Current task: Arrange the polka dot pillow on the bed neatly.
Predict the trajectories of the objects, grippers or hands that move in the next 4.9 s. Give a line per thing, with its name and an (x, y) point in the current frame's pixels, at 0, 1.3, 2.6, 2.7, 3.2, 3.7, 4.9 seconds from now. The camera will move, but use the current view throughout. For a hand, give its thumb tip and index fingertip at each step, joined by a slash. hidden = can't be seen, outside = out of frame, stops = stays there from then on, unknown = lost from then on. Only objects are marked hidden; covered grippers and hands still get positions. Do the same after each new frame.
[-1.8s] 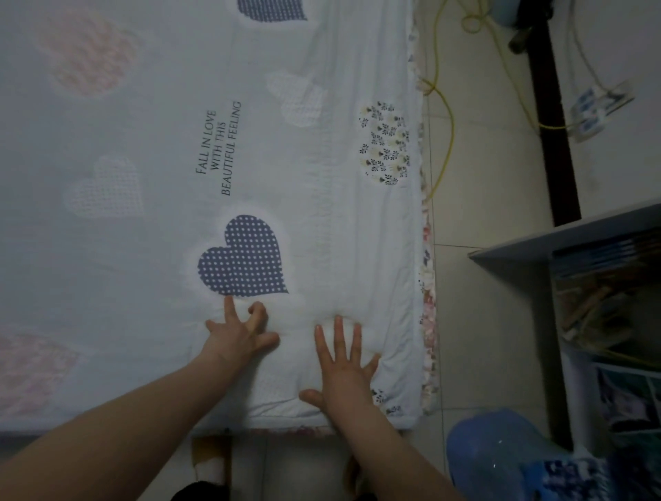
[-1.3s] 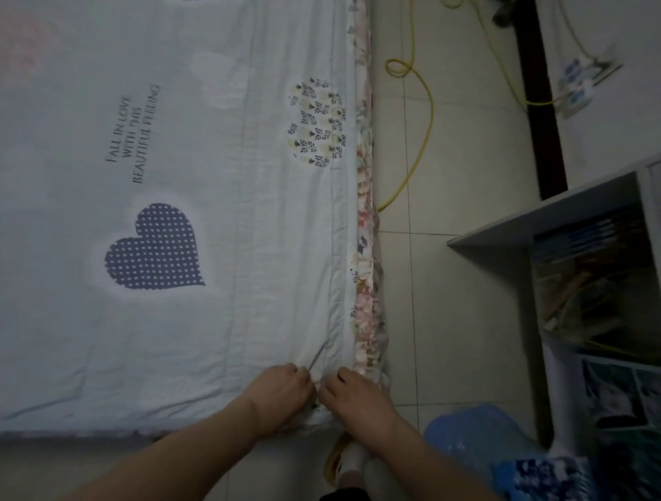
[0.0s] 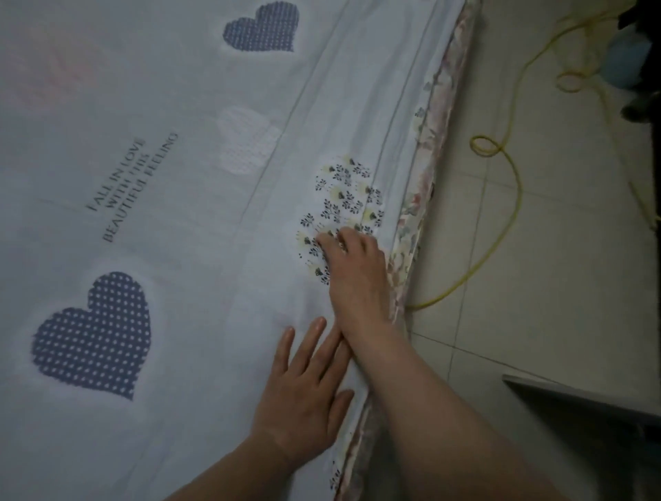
light blue heart-print bed sheet: (191, 227) (229, 153) (274, 51) (274, 55) (293, 41) (297, 10) outside
left hand: (347, 384)/(343, 340) (315, 227)/(325, 185) (391, 114)/(372, 92) (391, 116)/(368, 95) (367, 54)/(357, 34) (359, 59)/(353, 39) outside
right hand: (343, 273)/(327, 240) (382, 168)/(375, 156) (356, 44)/(344, 16) (373, 58)/(370, 39) (385, 64)/(382, 40) (378, 70)/(375, 47) outside

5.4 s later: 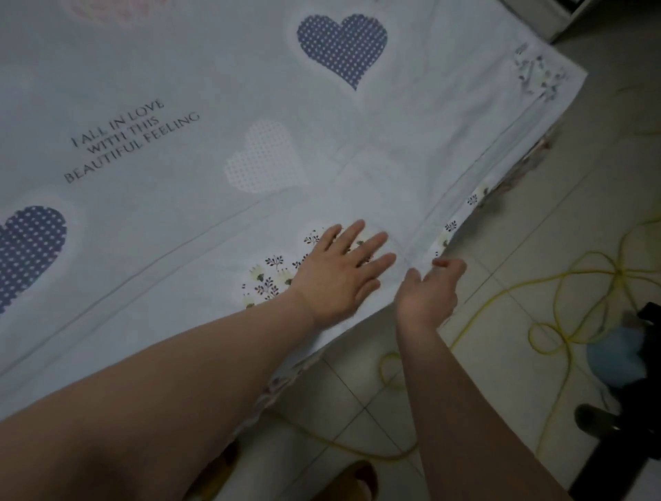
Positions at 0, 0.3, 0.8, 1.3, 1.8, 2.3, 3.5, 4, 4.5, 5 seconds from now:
light blue heart-print bed sheet: (238, 165) (266, 167) (301, 152) (302, 138) (300, 114) (341, 65) (420, 13) (387, 36) (395, 23) (419, 19)
left hand: (373, 277)/(382, 252) (360, 205)/(360, 170) (357, 208)/(359, 176) (358, 206)/(360, 175) (357, 208)/(358, 177) (480, 191)/(450, 184) (523, 52)/(518, 60) (467, 33)/(445, 12) (464, 37)/(444, 16) (462, 37)/(443, 17)
right hand: (415, 271)/(437, 258) (389, 179)/(398, 149) (388, 185)/(400, 159) (389, 185)/(402, 159) (383, 189)/(394, 162) (487, 139)/(500, 128) (503, 52)/(490, 13) (503, 41)/(497, 26) (503, 35)/(493, 25) (503, 35)/(495, 22)

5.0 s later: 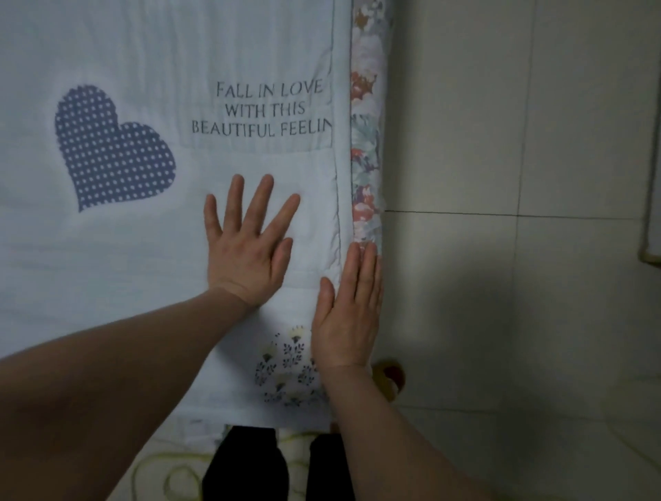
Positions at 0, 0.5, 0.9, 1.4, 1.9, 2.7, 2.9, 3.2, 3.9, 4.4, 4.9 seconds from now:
light blue heart-print bed sheet: (170, 196) (145, 181) (147, 131) (156, 90) (167, 57) outside outside outside outside outside outside
left hand: (287, 235)/(290, 192) (288, 237)/(288, 197) (332, 236)/(314, 189) (356, 76)/(333, 84) (377, 63)/(365, 74) outside (401, 3)/outside outside outside outside outside
right hand: (330, 275)/(360, 245) (329, 157)/(364, 126) (349, 151)/(353, 157) outside outside outside outside outside outside outside outside

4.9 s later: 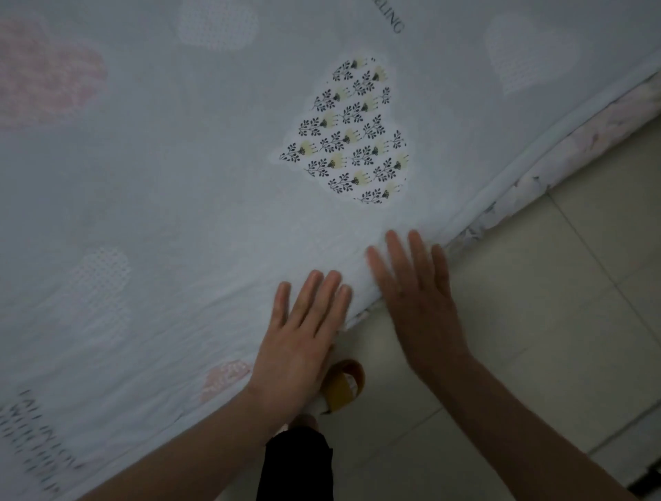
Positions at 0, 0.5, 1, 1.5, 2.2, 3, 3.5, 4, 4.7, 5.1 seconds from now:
light blue heart-print bed sheet: (258, 186) (231, 218) (195, 227) (185, 198) (287, 161) (391, 43) (412, 61) (504, 3) outside outside
left hand: (330, 337)/(341, 284) (239, 398)/(248, 381) (155, 457)/(162, 424) (210, 438)/(223, 369) (362, 310)/(368, 264) (495, 196)/(468, 137) (517, 223)/(509, 181) (618, 114)/(607, 55) (649, 137)/(636, 84) outside
right hand: (401, 283)/(379, 247) (258, 377)/(261, 378) (187, 420)/(182, 410) (235, 370)/(221, 336) (399, 279)/(385, 256) (506, 191)/(490, 145) (566, 177)/(531, 178) outside/(624, 41) outside/(649, 98) outside

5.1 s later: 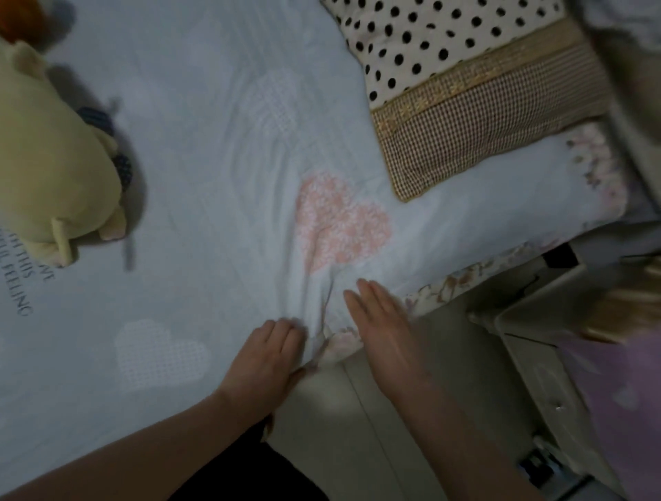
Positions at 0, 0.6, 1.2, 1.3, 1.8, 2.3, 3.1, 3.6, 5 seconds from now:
light blue heart-print bed sheet: (238, 207) (254, 222) (277, 198) (277, 196) (303, 199) (336, 195) (84, 152) outside outside
left hand: (305, 375)/(295, 341) (390, 331)/(393, 322) (476, 267)/(483, 216) (481, 248)/(483, 204) (514, 261)/(506, 229) (540, 244)/(567, 202) unknown
right hand: (368, 333)/(351, 304) (429, 300)/(405, 296) (493, 266)/(480, 226) (491, 263)/(479, 223) (555, 217)/(537, 209) (594, 169)/(594, 147) unknown

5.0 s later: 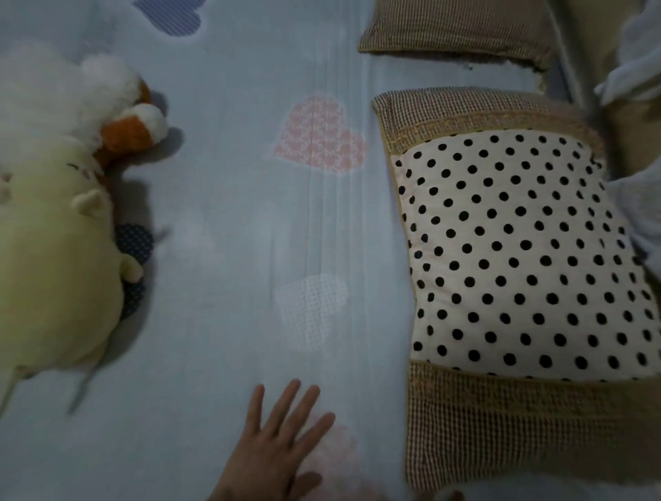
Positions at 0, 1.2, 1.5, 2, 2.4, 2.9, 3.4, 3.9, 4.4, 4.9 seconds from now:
yellow plush pig: (52, 263) (23, 284) outside (73, 397) outside stops
orange and white plush dog: (67, 108) (67, 108) (67, 108) (57, 141) (73, 151) (60, 234) (112, 234) outside hidden hidden
left hand: (316, 463)/(321, 404) outside/(2, 206) (13, 257)/(55, 247) (57, 234)/(77, 178) (69, 240)/(89, 205) (20, 245)/(30, 286) (36, 247)/(79, 262) outside unknown
right hand: outside/(335, 498) outside/(76, 197) (25, 291)/(109, 242) (121, 336)/(174, 277) (91, 253)/(78, 204) outside outside/(3, 195) outside unknown

